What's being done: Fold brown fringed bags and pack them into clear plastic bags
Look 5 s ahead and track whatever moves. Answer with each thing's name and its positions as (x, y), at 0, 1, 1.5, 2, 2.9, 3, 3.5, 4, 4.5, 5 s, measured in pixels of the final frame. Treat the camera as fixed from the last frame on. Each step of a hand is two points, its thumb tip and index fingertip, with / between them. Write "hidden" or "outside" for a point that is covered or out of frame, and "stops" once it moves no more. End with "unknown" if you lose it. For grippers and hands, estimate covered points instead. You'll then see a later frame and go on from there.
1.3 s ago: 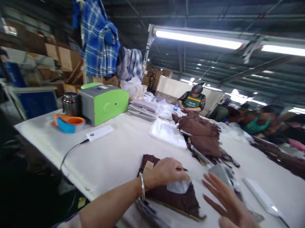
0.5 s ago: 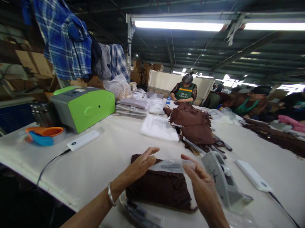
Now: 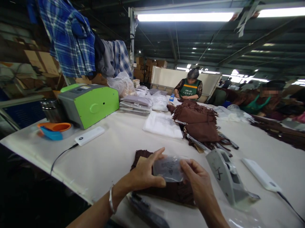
small translucent plastic pouch: (168, 170) hidden hidden (168, 178) stops

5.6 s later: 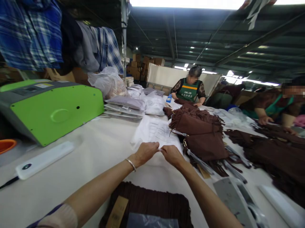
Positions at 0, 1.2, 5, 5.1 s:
brown fringed bag: (149, 210) (149, 210) (137, 199) (151, 202)
small translucent plastic pouch: (152, 222) (152, 222) (148, 197) (155, 204)
large clear plastic bag: (156, 135) (154, 144) (141, 193) (151, 200)
left hand: (157, 151)/(156, 148) (127, 139)/(126, 142) unknown

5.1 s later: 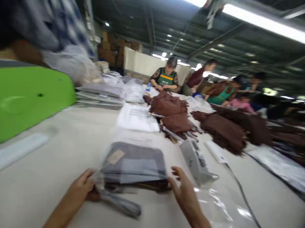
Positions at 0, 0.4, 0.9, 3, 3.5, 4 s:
brown fringed bag: (135, 167) (136, 173) (133, 170) (127, 157) stops
large clear plastic bag: (135, 160) (136, 164) (130, 164) (125, 166) stops
right hand: (166, 178)/(168, 172) (105, 201)/(95, 198) (108, 187)/(98, 182) (164, 180)/(163, 181) (166, 187)/(165, 185) (164, 197)/(163, 193)

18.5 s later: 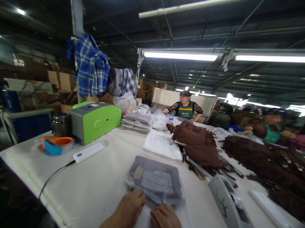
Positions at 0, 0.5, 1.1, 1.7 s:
large clear plastic bag: (153, 190) (153, 196) (152, 205) (152, 206)

